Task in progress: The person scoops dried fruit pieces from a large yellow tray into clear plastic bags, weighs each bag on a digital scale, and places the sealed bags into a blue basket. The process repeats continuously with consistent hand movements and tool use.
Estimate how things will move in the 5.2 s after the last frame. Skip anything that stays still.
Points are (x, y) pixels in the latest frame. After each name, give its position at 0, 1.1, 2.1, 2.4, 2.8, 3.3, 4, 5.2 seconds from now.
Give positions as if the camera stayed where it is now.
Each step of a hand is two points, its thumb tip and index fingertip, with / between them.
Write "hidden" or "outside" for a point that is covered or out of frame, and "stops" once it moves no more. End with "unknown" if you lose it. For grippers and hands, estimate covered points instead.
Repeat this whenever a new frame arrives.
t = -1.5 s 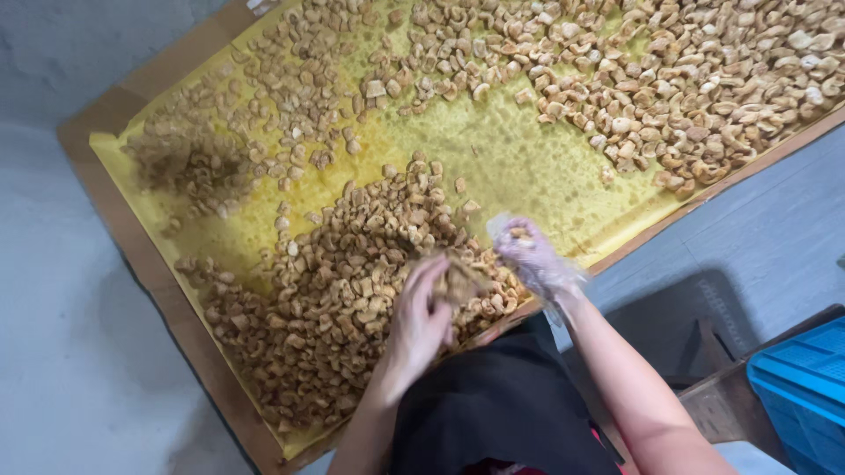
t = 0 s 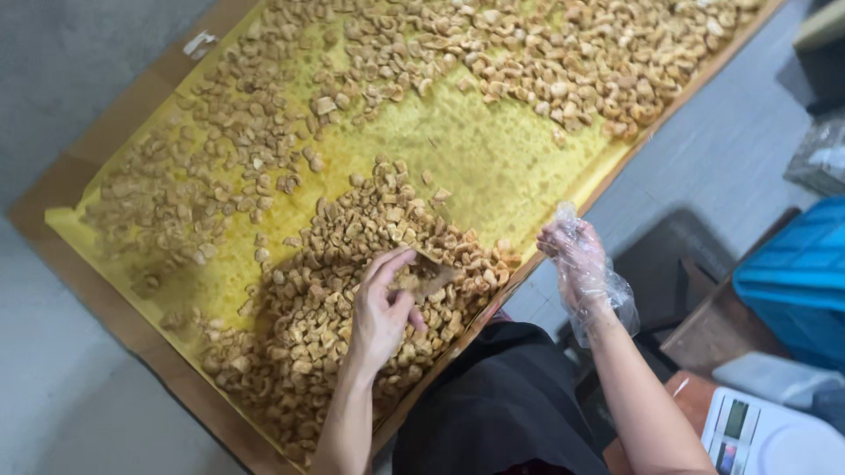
clear plastic bag of dried fruit: (425, 276) outside outside outside outside outside (663, 243) (450, 264)
left hand: (406, 285)/(412, 246) outside outside outside outside outside (712, 267)/(680, 256) (445, 278)/(435, 274)
right hand: (556, 230)/(563, 222) outside outside outside outside (796, 467)/(787, 443) (648, 289)/(636, 265) (508, 236)/(497, 228)

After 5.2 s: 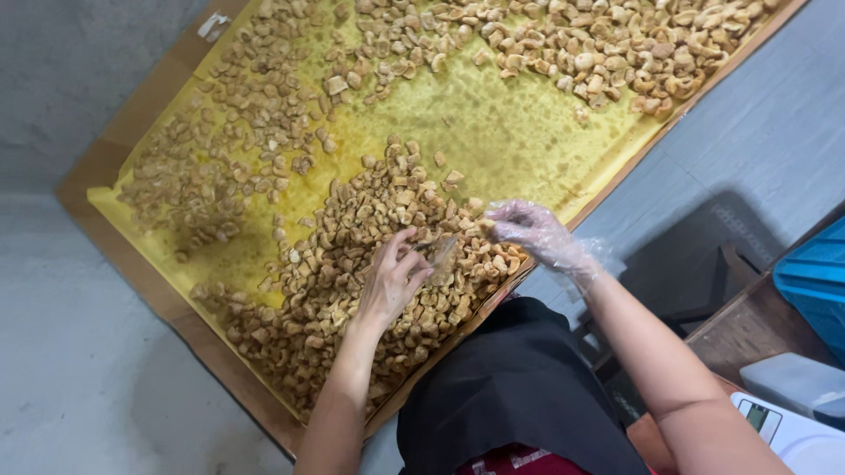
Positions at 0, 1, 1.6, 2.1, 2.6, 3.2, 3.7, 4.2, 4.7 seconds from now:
clear plastic bag of dried fruit: (436, 259) (431, 270) (418, 203) (384, 256) (359, 249) (365, 238) (408, 396) (493, 440) (680, 474)
left hand: (429, 274)/(419, 269) (424, 269)/(418, 266) (359, 210)/(348, 214) (308, 322)/(357, 289) (289, 300)/(303, 276) (330, 236)/(319, 237) (379, 349)/(368, 334) (514, 375)/(517, 347) (719, 397)/(706, 380)
right hand: (493, 232)/(486, 221) (461, 252)/(441, 240) (505, 234)/(468, 232) (457, 244)/(435, 232) (437, 239)/(423, 232) (427, 261)/(401, 241) (446, 337)/(422, 301) (546, 377)/(532, 355) (820, 473)/(804, 441)

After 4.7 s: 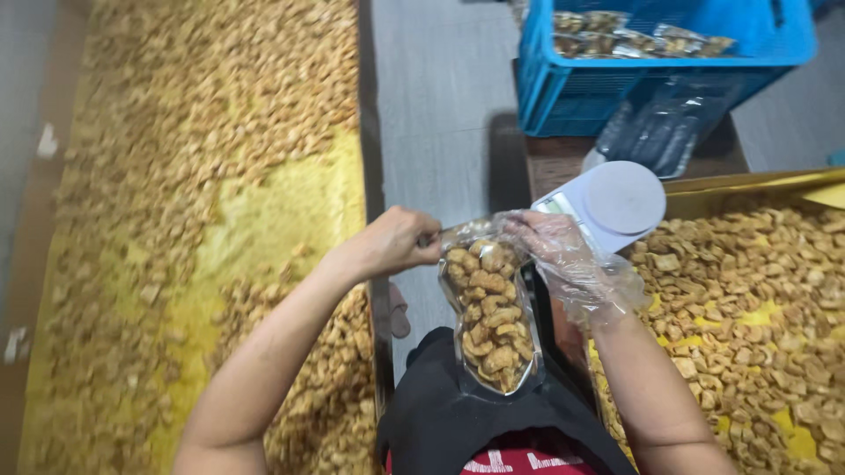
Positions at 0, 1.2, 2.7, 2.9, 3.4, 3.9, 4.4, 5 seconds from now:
clear plastic bag of dried fruit: (488, 307) outside hidden hidden hidden hidden hidden hidden
clear plastic bag: hidden hidden hidden hidden (521, 100) (312, 244) (251, 356) (231, 399)
left hand: (439, 249)/(435, 248) outside (555, 132)/(553, 135) (568, 116)/(561, 119) (496, 117)/(499, 118) (353, 251)/(349, 258) (277, 376)/(271, 358) (249, 436)/(194, 425)
right hand: (505, 230)/(495, 224) (642, 145)/(639, 147) (615, 162)/(616, 160) (630, 177)/(625, 176) (550, 111)/(540, 110) (334, 237)/(342, 250) (277, 359)/(286, 355) (235, 397)/(236, 384)

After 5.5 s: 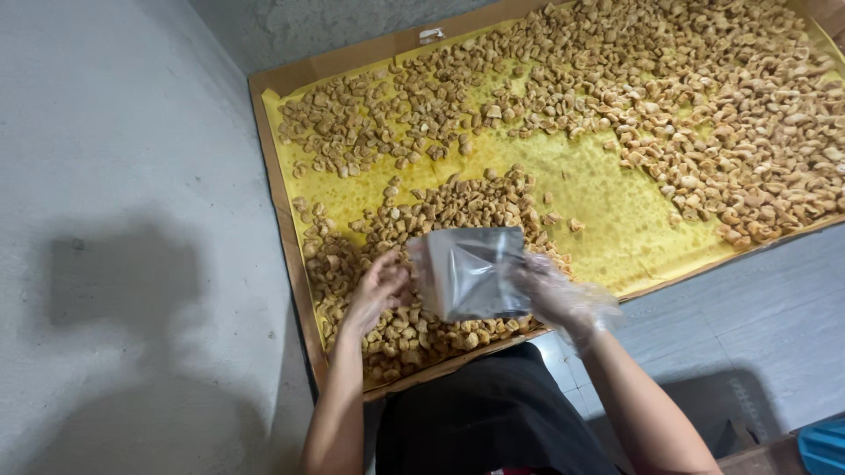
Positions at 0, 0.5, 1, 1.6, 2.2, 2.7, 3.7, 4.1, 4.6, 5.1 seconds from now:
clear plastic bag: (471, 273) (466, 272) (461, 270) (458, 281) (519, 262) (463, 218) (465, 199) (470, 203) (486, 189) (472, 192)
left hand: (398, 265)/(392, 248) (407, 268)/(408, 254) (403, 265)/(402, 258) (408, 265)/(408, 265) (454, 252)/(454, 246) (456, 232)/(462, 222) (451, 215)/(457, 205) (458, 218)/(461, 212) (476, 202)/(479, 195) (464, 205)/(469, 199)
right hand: (508, 267)/(498, 267) (523, 276)/(514, 271) (511, 286)/(504, 282) (500, 295)/(494, 297) (553, 268)/(539, 262) (503, 194)/(492, 186) (500, 179)/(502, 171) (508, 182)/(509, 177) (499, 197)/(496, 200) (454, 153)/(453, 144)

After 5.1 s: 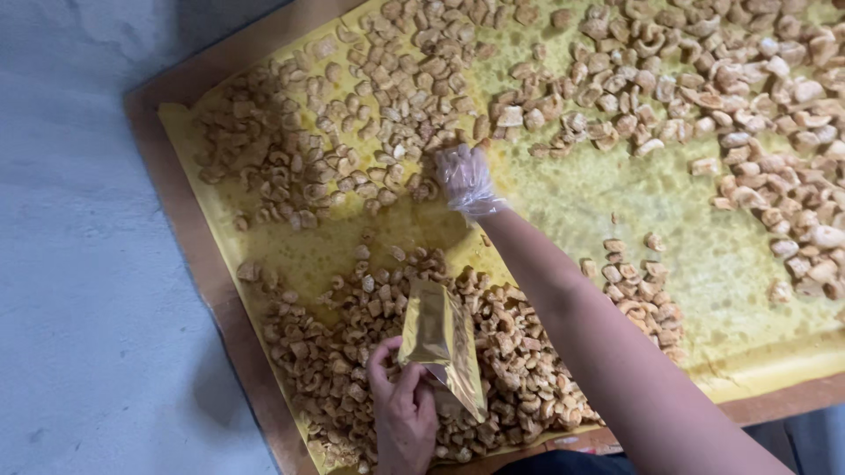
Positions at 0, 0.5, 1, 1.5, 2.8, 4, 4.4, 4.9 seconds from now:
clear plastic bag: (440, 346) (498, 358) (525, 377) (520, 383) (541, 423) (572, 453) (556, 471) (519, 453)
handful of dried fruit pieces: hidden hidden hidden hidden (634, 435) outside outside hidden
left hand: (425, 380)/(432, 367) (468, 381)/(476, 378) (497, 399)/(503, 399) (485, 409)/(493, 403) (553, 451)/(541, 389) outside/(557, 418) outside/(567, 430) (569, 473)/(570, 431)
right hand: (444, 176)/(443, 155) (717, 328)/(721, 336) (684, 277)/(700, 265) (628, 327)/(617, 317) (684, 420)/(636, 396) outside outside outside/(562, 455)

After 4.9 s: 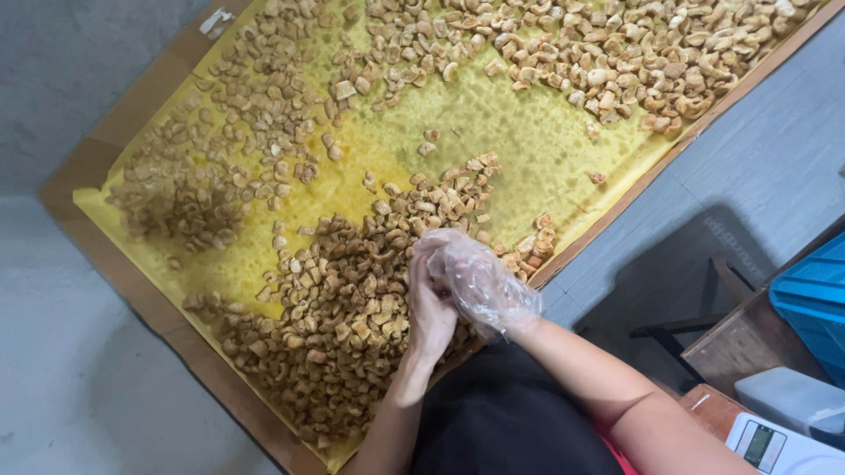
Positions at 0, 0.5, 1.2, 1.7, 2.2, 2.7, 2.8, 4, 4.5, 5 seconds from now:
clear plastic bag: (413, 276) (374, 274) (388, 292) (440, 277) (442, 279) (442, 281) (444, 285) (387, 250) (391, 253) (398, 259)
handful of dried fruit pieces: hidden hidden (482, 247) (462, 240) (447, 263) (443, 276) (442, 281) hidden hidden hidden
left hand: (463, 279)/(438, 238) (364, 289)/(355, 247) (379, 322)/(367, 277) (455, 294)/(412, 251) (461, 296)/(409, 252) (451, 288)/(430, 257) (447, 290)/(425, 257) (384, 291)/(375, 248) stops
right hand: (450, 255)/(427, 245) (531, 205)/(543, 218) (476, 209)/(465, 218) (491, 192)/(443, 209) (465, 253)/(458, 225) (453, 271)/(458, 254) (449, 272)/(453, 253) (481, 196)/(459, 187) (456, 161)/(451, 160) (571, 168)/(575, 161)

